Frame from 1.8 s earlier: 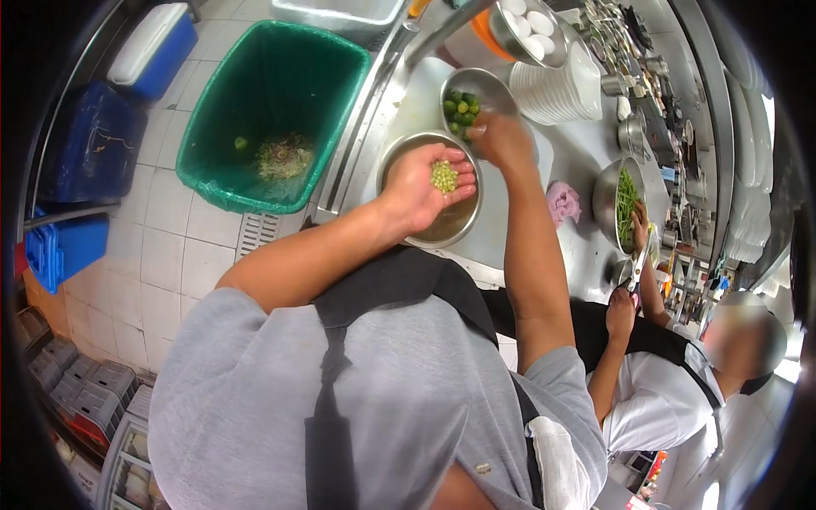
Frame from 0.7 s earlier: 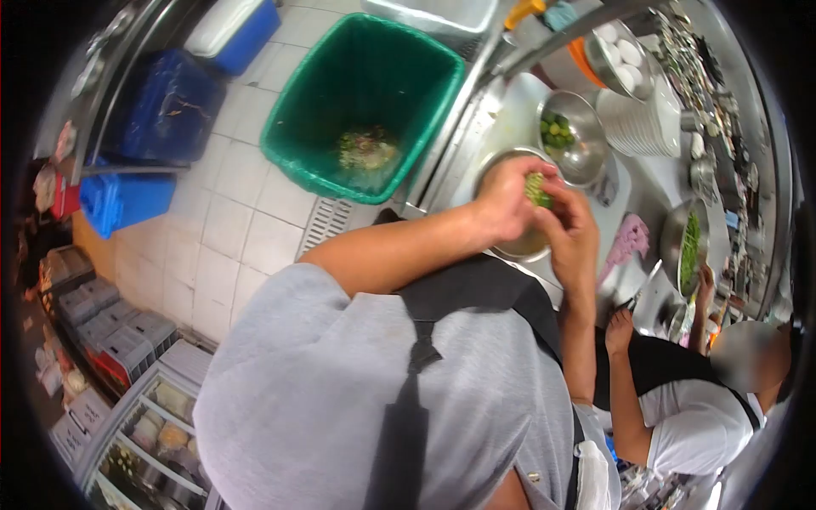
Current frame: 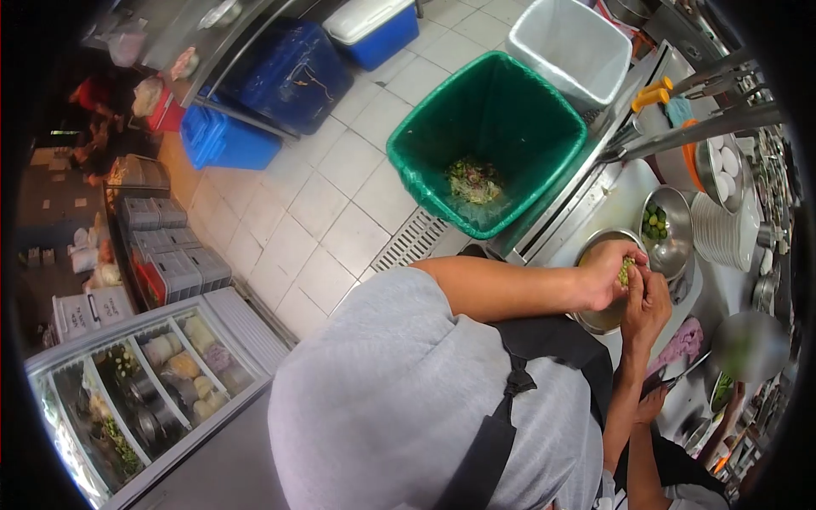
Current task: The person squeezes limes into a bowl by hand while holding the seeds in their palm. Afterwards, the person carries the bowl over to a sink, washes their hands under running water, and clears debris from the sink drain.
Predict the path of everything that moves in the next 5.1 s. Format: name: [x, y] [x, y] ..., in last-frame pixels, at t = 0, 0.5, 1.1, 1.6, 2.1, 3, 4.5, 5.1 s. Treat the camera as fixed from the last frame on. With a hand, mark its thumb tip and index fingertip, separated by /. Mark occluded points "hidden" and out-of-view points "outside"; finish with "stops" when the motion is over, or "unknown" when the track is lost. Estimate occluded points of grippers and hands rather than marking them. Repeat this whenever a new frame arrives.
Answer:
small green lime: hidden hidden hidden [693, 265] [639, 279] hidden hidden hidden
right hand: [636, 271]/[639, 271] [714, 284]/[705, 288] [660, 241]/[664, 230] [682, 272]/[693, 256] [634, 278]/[641, 275] [688, 238]/[689, 227] [648, 237]/[653, 231] [630, 289]/[641, 280]

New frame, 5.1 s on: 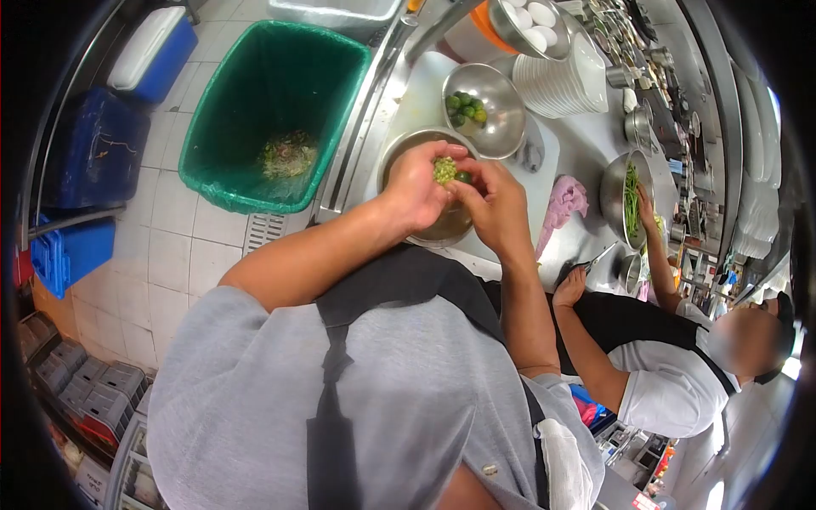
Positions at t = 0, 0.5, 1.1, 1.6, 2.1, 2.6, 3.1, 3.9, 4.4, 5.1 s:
small green lime: [463, 177] [477, 138] [498, 77] hidden hidden hidden hidden hidden hidden hidden
small green lime: hidden hidden hidden hidden [527, 147] [459, 166] hidden hidden hidden hidden
right hand: [455, 185]/[464, 169] [457, 163]/[469, 172] [543, 88]/[531, 78] [474, 120]/[479, 113] [525, 154]/[527, 132] [453, 170]/[462, 165] [459, 162]/[467, 173] [461, 157]/[472, 173] [514, 107]/[519, 89] [499, 128]/[487, 119]

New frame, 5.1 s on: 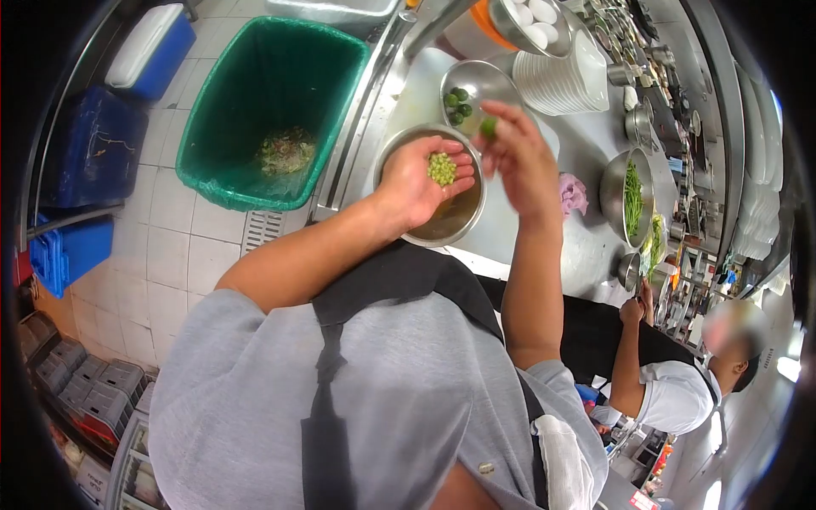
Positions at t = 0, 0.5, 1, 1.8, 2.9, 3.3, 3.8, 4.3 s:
small green lime: [488, 127] [434, 189] [459, 159] [551, 131] hidden hidden hidden hidden
right hand: [498, 126]/[486, 116] [433, 202]/[434, 181] [456, 160]/[457, 151] [551, 124]/[541, 128] [462, 168]/[468, 153] [459, 159]/[467, 167] [474, 154]/[474, 168] [481, 106]/[489, 94]

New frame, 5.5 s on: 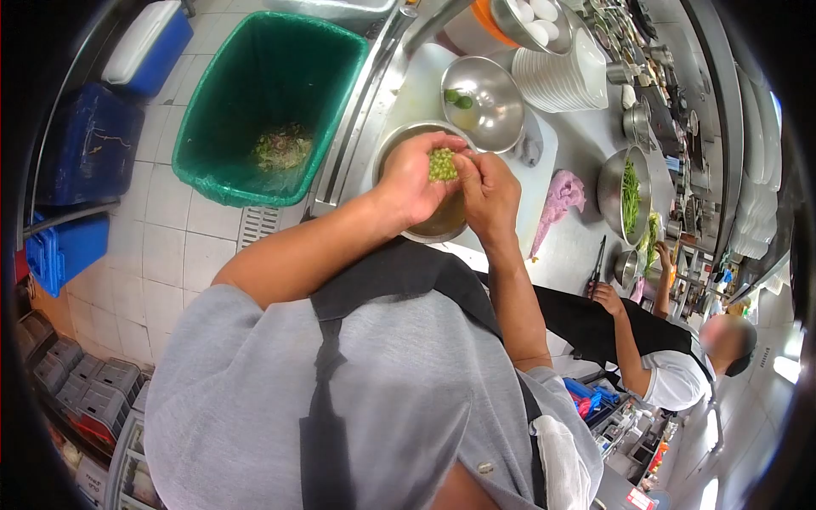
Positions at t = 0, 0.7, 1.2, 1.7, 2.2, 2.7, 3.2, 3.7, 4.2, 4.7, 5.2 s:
small green lime: [464, 102] [464, 102] [468, 137] [470, 165] [469, 161] [472, 159] [476, 158] hidden hidden hidden hidden
small green lime: [451, 96] [451, 96] [451, 96] [451, 96] [451, 96] [451, 96] [451, 96] [451, 96] [451, 96] [497, 97] [466, 163]
right hand: [458, 161]/[466, 162] [542, 93]/[536, 78] [470, 106]/[478, 91] [468, 173]/[468, 152] [456, 160]/[467, 162] [467, 159]/[471, 160] [466, 159]/[473, 161] [474, 155]/[479, 164] [468, 97]/[471, 77] [492, 107]/[495, 93] [460, 165]/[469, 165]

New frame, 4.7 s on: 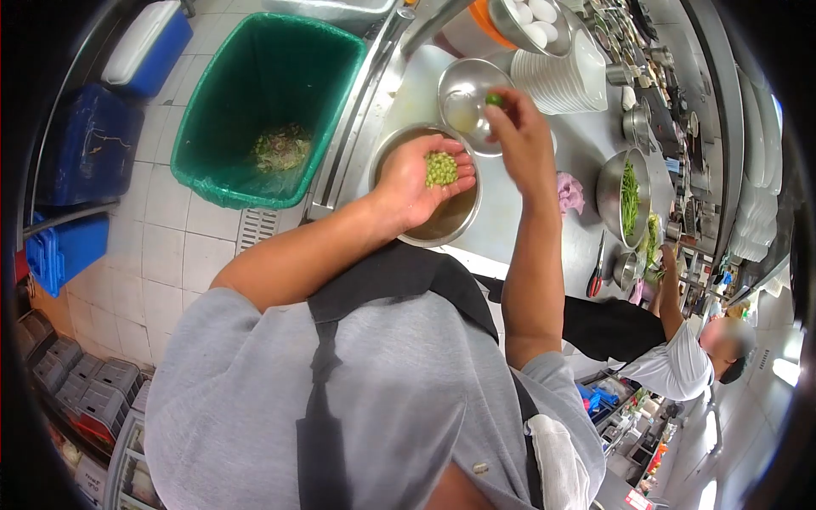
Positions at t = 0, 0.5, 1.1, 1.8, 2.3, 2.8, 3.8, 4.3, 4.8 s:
handful of pale green seeds: [440, 168] [440, 170] [443, 170] [442, 170] [481, 164] [467, 150] [415, 105] hidden hidden
small green lime: [493, 101] [462, 166] hidden hidden hidden hidden hidden hidden hidden
left hand: [437, 137]/[459, 147] [440, 141]/[463, 148] [440, 141]/[462, 148] [441, 138]/[460, 149] [487, 131]/[501, 146] [480, 149]/[497, 161] [411, 52]/[443, 75] [267, 134]/[252, 119] [266, 141]/[254, 112]
right hand: [489, 110]/[492, 96] [456, 169]/[466, 168] [467, 163]/[471, 175] [486, 177]/[489, 159] [551, 210]/[558, 203] [481, 208]/[487, 185] [556, 202]/[567, 183] [512, 193]/[521, 181] [505, 141]/[498, 141]

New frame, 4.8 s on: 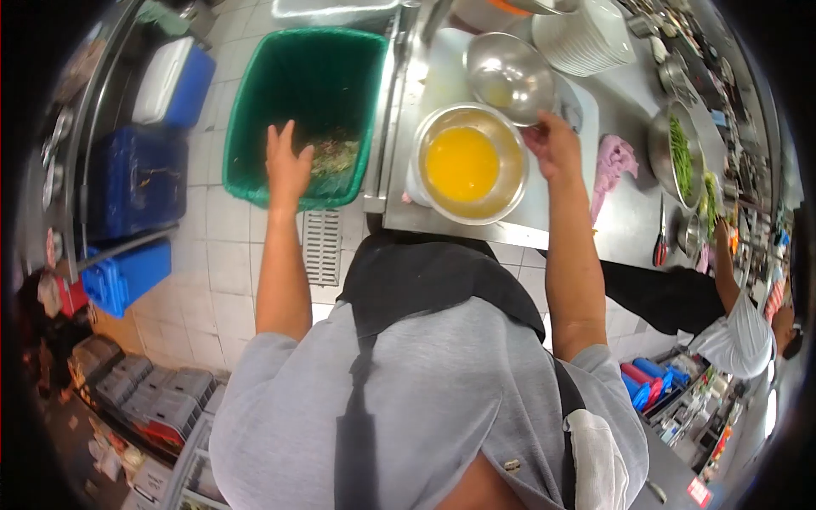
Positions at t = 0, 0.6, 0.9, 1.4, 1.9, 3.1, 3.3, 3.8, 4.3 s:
large steel mixing bowl: [510, 79] [618, 137] [624, 190] [532, 152] [197, 116] hidden hidden hidden hidden
steel bowl of yellow juice: [469, 163] [484, 168] [506, 159] [434, 163] [310, 183] hidden hidden hidden hidden
left hand: [309, 146]/[292, 122] [437, 184]/[435, 197] [453, 161]/[449, 174] [271, 227]/[284, 230] [135, 302]/[138, 301] unknown
right hand: [541, 109]/[535, 110] [633, 182]/[630, 181] [639, 229]/[638, 239] [578, 210]/[576, 206] [215, 144]/[219, 138] outside unknown

